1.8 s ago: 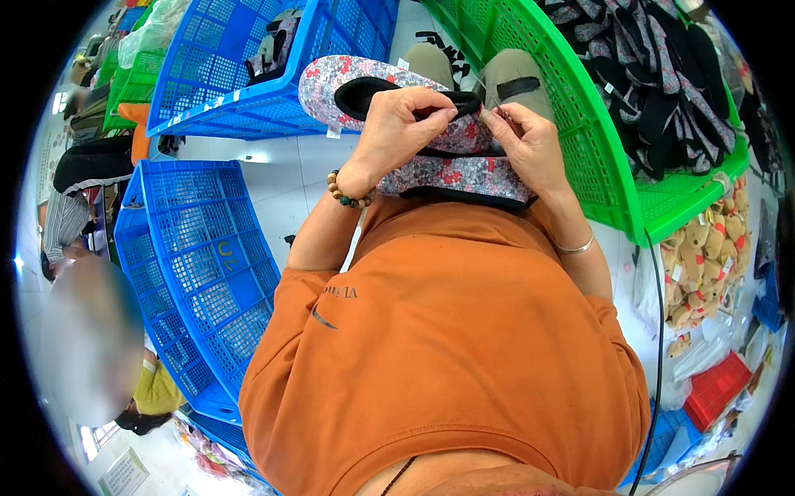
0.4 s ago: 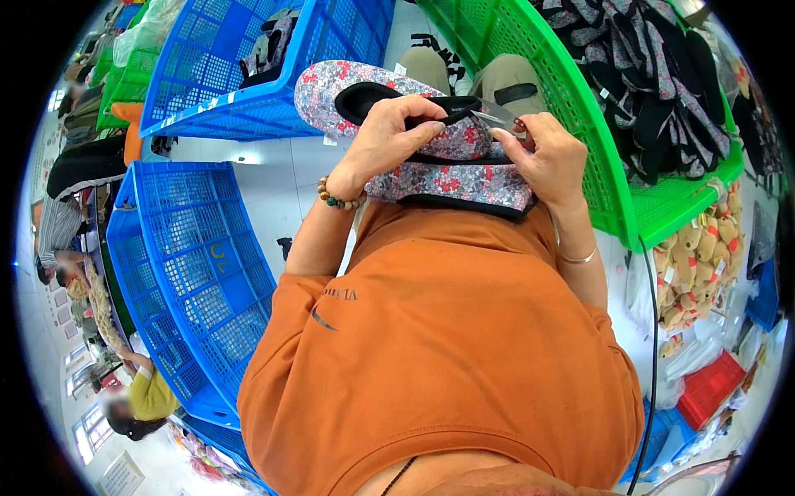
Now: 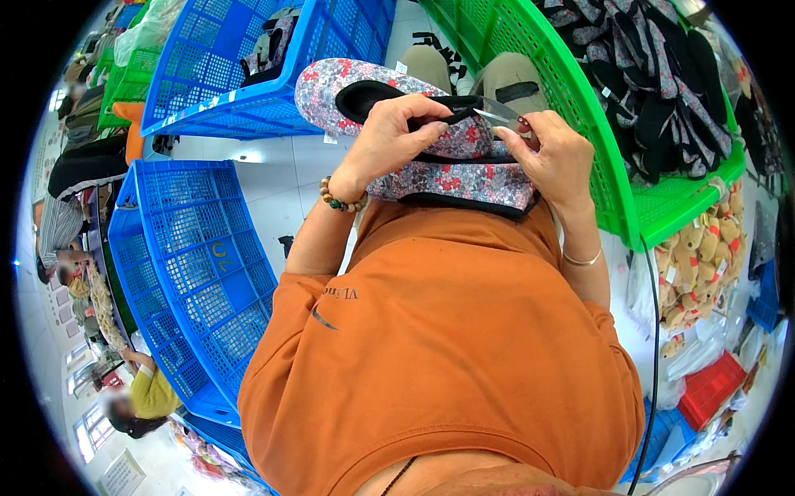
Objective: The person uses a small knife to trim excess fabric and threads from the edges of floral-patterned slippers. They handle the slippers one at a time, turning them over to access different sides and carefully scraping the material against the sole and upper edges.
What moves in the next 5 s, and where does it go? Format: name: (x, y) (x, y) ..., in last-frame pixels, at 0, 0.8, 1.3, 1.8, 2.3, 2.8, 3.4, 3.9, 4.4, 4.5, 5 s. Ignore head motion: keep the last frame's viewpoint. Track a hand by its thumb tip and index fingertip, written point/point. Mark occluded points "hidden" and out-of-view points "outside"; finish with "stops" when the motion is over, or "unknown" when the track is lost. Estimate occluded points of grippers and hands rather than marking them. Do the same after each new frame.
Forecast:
floral slipper with black lining: (390, 108) (390, 109) (390, 108) (396, 110) (395, 113) (390, 116) (384, 110) (378, 182) (379, 188) (373, 195) (376, 207)
small metal thread snips: (511, 123) (505, 123) (512, 120) (524, 120) (527, 120) (529, 117) (493, 110) (494, 89) (486, 83) (480, 88) (473, 117)
left hand: (445, 127)/(448, 116) (451, 129)/(454, 113) (457, 129)/(458, 112) (484, 117)/(477, 110) (467, 114)/(465, 108) (453, 111)/(450, 104) (445, 98)/(453, 85) (416, 108)/(436, 77) (432, 109)/(439, 109) (421, 115)/(433, 114) (417, 132)/(438, 109)
right hand: (499, 133)/(525, 131) (495, 130)/(508, 141) (501, 126)/(521, 134) (513, 127)/(531, 138) (516, 128)/(534, 138) (502, 126)/(528, 135) (474, 126)/(488, 116) (467, 95)/(477, 71) (458, 119)/(461, 92) (454, 125)/(459, 98) (452, 144)/(460, 119)

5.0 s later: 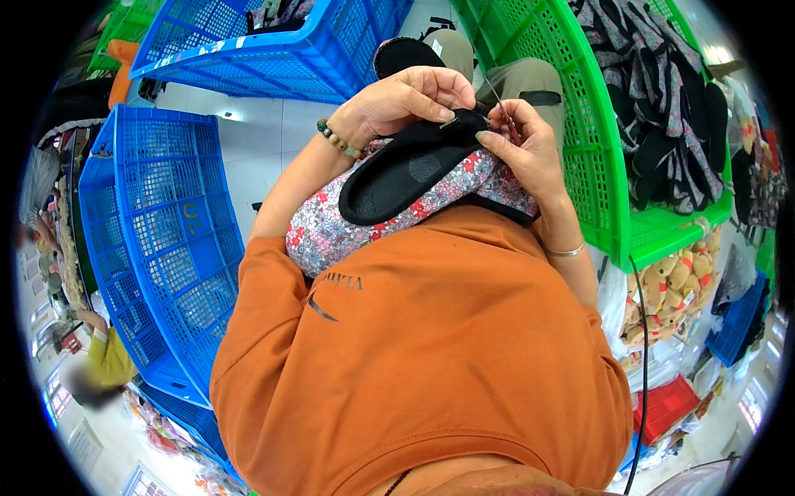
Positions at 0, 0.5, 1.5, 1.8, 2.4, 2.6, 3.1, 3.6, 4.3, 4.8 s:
small metal thread snips: (506, 117) (497, 120) (500, 144) (431, 171) (493, 137) (511, 130) (497, 142) (508, 141) stops
left hand: (451, 119)/(475, 101) (457, 126)/(471, 96) (453, 117)/(465, 91) (454, 119)/(471, 95) (456, 130)/(471, 131) (462, 126)/(472, 129) stops
right hand: (478, 138)/(491, 115) (476, 126)/(485, 109) (485, 160)/(525, 167) (430, 190)/(467, 160) (494, 134)/(482, 148) (520, 130)/(489, 147) (482, 157)/(521, 158) (497, 154)/(531, 161) stops

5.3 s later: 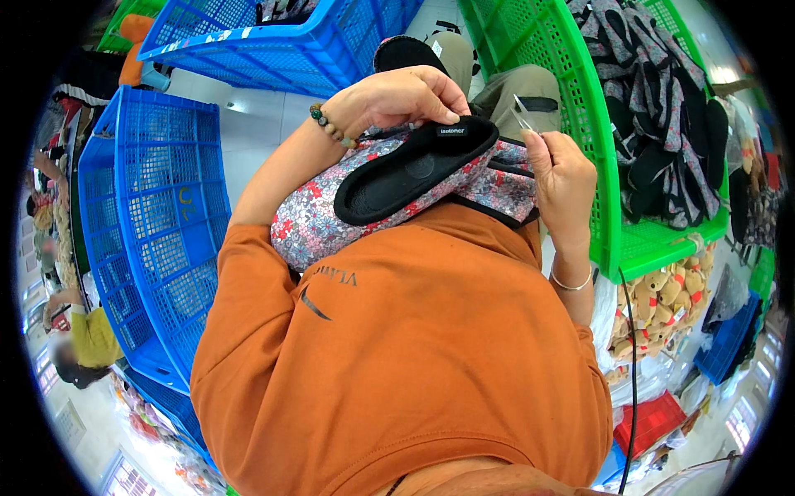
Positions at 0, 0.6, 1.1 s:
small metal thread snips: (528, 126) (539, 89) (523, 143)
left hand: (455, 121)/(466, 124) (464, 134)/(464, 119) (472, 139)/(469, 125)
right hand: (522, 136)/(536, 146) (511, 110)/(510, 119) (522, 145)/(524, 153)

